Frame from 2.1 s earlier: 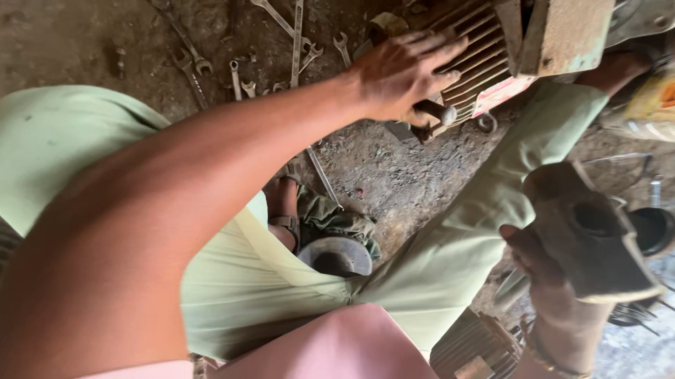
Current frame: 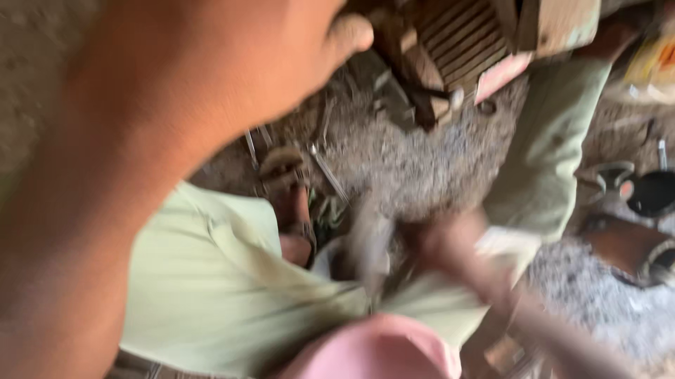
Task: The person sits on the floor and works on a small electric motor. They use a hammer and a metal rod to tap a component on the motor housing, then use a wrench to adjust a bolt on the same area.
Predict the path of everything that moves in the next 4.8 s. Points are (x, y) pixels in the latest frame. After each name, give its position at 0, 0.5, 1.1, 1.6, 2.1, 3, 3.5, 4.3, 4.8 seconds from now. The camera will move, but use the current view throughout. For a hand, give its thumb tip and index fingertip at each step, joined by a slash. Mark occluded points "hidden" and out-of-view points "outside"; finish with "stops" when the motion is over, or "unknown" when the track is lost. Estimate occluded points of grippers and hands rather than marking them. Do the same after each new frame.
sledge hammer with metal pipe handle: (374, 242) (371, 199) (369, 270) (495, 243) (516, 235) (409, 210) (355, 215) (358, 208) (356, 206)
steel chisel rod: (439, 95) (439, 95) (439, 95) (426, 100) (408, 106) (386, 114) (370, 120) (377, 109) (384, 102)
right hand: (405, 227)/(407, 219) (392, 226)/(394, 199) (412, 265)/(416, 258) (496, 265)/(499, 256) (509, 246)/(517, 235) (444, 223)/(446, 216) (376, 223)/(379, 225) (379, 216)/(381, 222) (377, 215)/(381, 221)

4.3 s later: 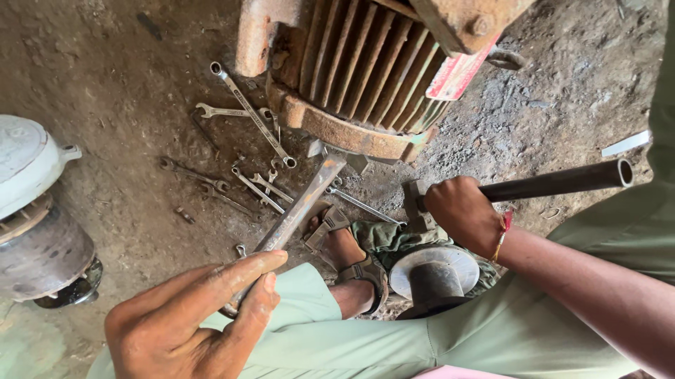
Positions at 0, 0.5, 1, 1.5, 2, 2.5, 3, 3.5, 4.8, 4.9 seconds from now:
sledge hammer with metal pipe handle: (418, 204) (415, 202) (417, 202) (417, 200) (417, 196) (410, 187) (410, 189) (409, 188) (285, 231) (255, 291)
steel chisel rod: (287, 226) (301, 202) (309, 192) (325, 182) (325, 177) (313, 169) (331, 167) (330, 170) (301, 137) (300, 135)
left hand: (270, 280)/(267, 244) (288, 242)/(288, 213) (311, 204)/(310, 181) (335, 184)/(329, 167) (328, 176)/(324, 161) (327, 156)/(322, 149) (329, 159)/(323, 143) (333, 167)/(318, 146) (305, 159)/(291, 136) (303, 158)/(289, 133)
right hand: (447, 204)/(452, 210) (446, 202)/(453, 208) (446, 199)/(451, 205) (447, 196)/(451, 200) (443, 190)/(448, 192) (431, 182)/(438, 184) (427, 181)/(432, 179) (430, 181)/(437, 182) (379, 228)/(387, 213) (374, 276)/(373, 248)

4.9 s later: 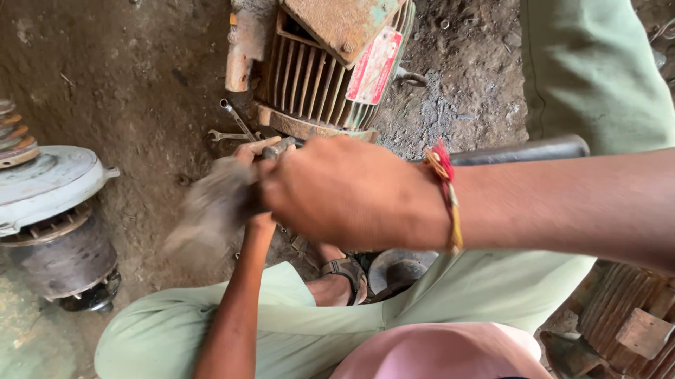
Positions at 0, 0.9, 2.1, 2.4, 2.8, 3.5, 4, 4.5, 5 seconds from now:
sledge hammer with metal pipe handle: (216, 208) (226, 215) (251, 189) (126, 272) (120, 279) (344, 141) (339, 150) (375, 155) (367, 172)
left hand: (282, 168)/(272, 150) (283, 164)/(272, 147) (270, 160)/(262, 143) (269, 164)/(261, 147) (269, 166)/(263, 151) (296, 153)/(282, 138) (242, 170)/(233, 163) (232, 182)/(225, 175) (231, 185)/(224, 178)
right hand: (295, 206)/(299, 193) (286, 203)/(288, 192) (304, 199)/(304, 186) (274, 220)/(260, 191) (255, 228)/(259, 197) (326, 201)/(354, 202) (303, 195)/(330, 207) (319, 189)/(337, 201) (307, 198)/(310, 206)

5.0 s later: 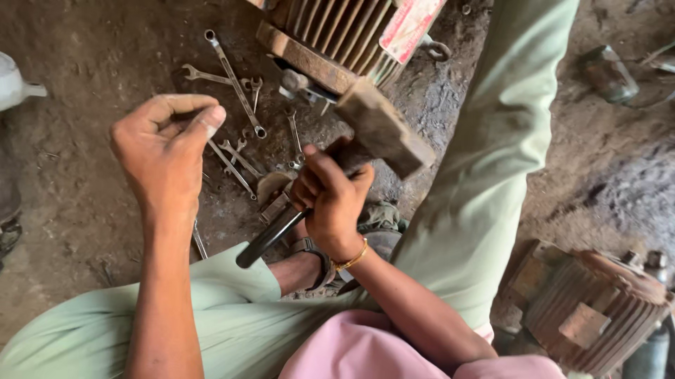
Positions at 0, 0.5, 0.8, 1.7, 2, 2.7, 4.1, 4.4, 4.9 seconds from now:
sledge hammer with metal pipe handle: (382, 131) (494, 86) (540, 66) (411, 147) (375, 107) (202, 63) (255, 93) (273, 31) (324, 27)
steel chisel rod: (294, 82) (294, 82) (292, 78) (291, 78) (290, 72) hidden hidden (311, 63) (300, 72)
left hand: (220, 115)/(212, 105) (291, 111)/(267, 83) (310, 88)/(281, 50) (318, 70)/(264, 23) (307, 70)/(268, 24) (318, 70)/(290, 35) (318, 68)/(296, 61) (324, 59)/(292, 35) (318, 67)/(271, 23)
right hand: (309, 148)/(310, 159) (418, 115)/(427, 130) (460, 89)/(468, 106) (345, 149)/(352, 160) (328, 133)/(339, 138) (295, 100)/(286, 60) (303, 138)/(288, 92) (306, 94)/(312, 45) (349, 107)/(371, 79)

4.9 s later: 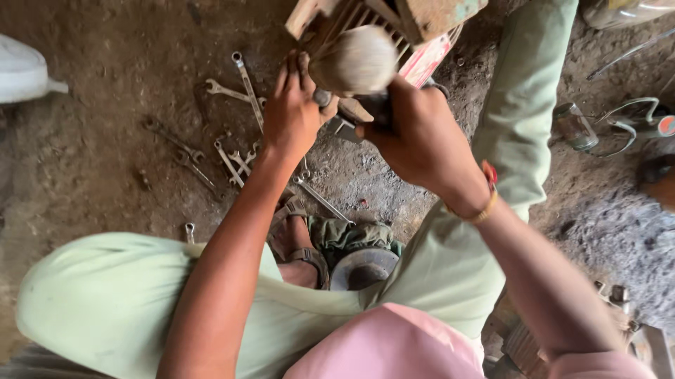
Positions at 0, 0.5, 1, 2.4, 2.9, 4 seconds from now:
sledge hammer with metal pipe handle: (356, 63) (521, 68) (504, 86) (262, 116) (288, 120) (272, 108)
steel chisel rod: (322, 98) (300, 122) (297, 125) (285, 118) hidden hidden
left hand: (335, 96)/(299, 55) (325, 112)/(291, 67) (327, 121)/(290, 67) (311, 112)/(282, 63) (309, 115)/(282, 65) (315, 120)/(292, 63)
right hand: (369, 129)/(391, 108) (452, 113)/(472, 120) (449, 115)/(466, 128) (323, 106)/(322, 92) (344, 149)/(340, 114) (353, 157)/(355, 130)

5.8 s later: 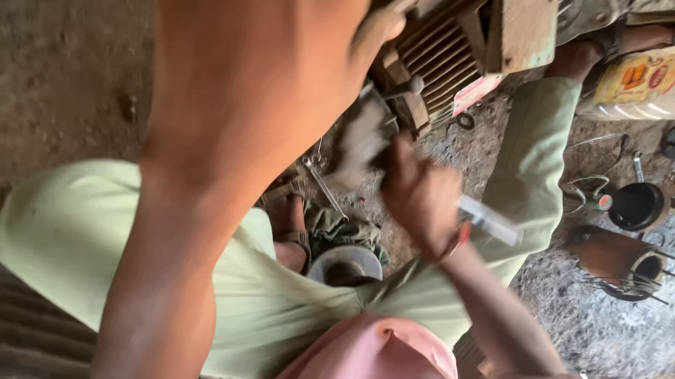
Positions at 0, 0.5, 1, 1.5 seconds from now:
sledge hammer with metal pipe handle: (361, 145) (281, 210) (252, 233) (389, 199)
left hand: (370, 18)/(332, 8) (291, 22)/(236, 25) (208, 5)/(154, 32) unknown
right hand: (392, 159)/(394, 151) (326, 205)/(334, 179) (322, 215)/(321, 203) (413, 215)/(421, 212)

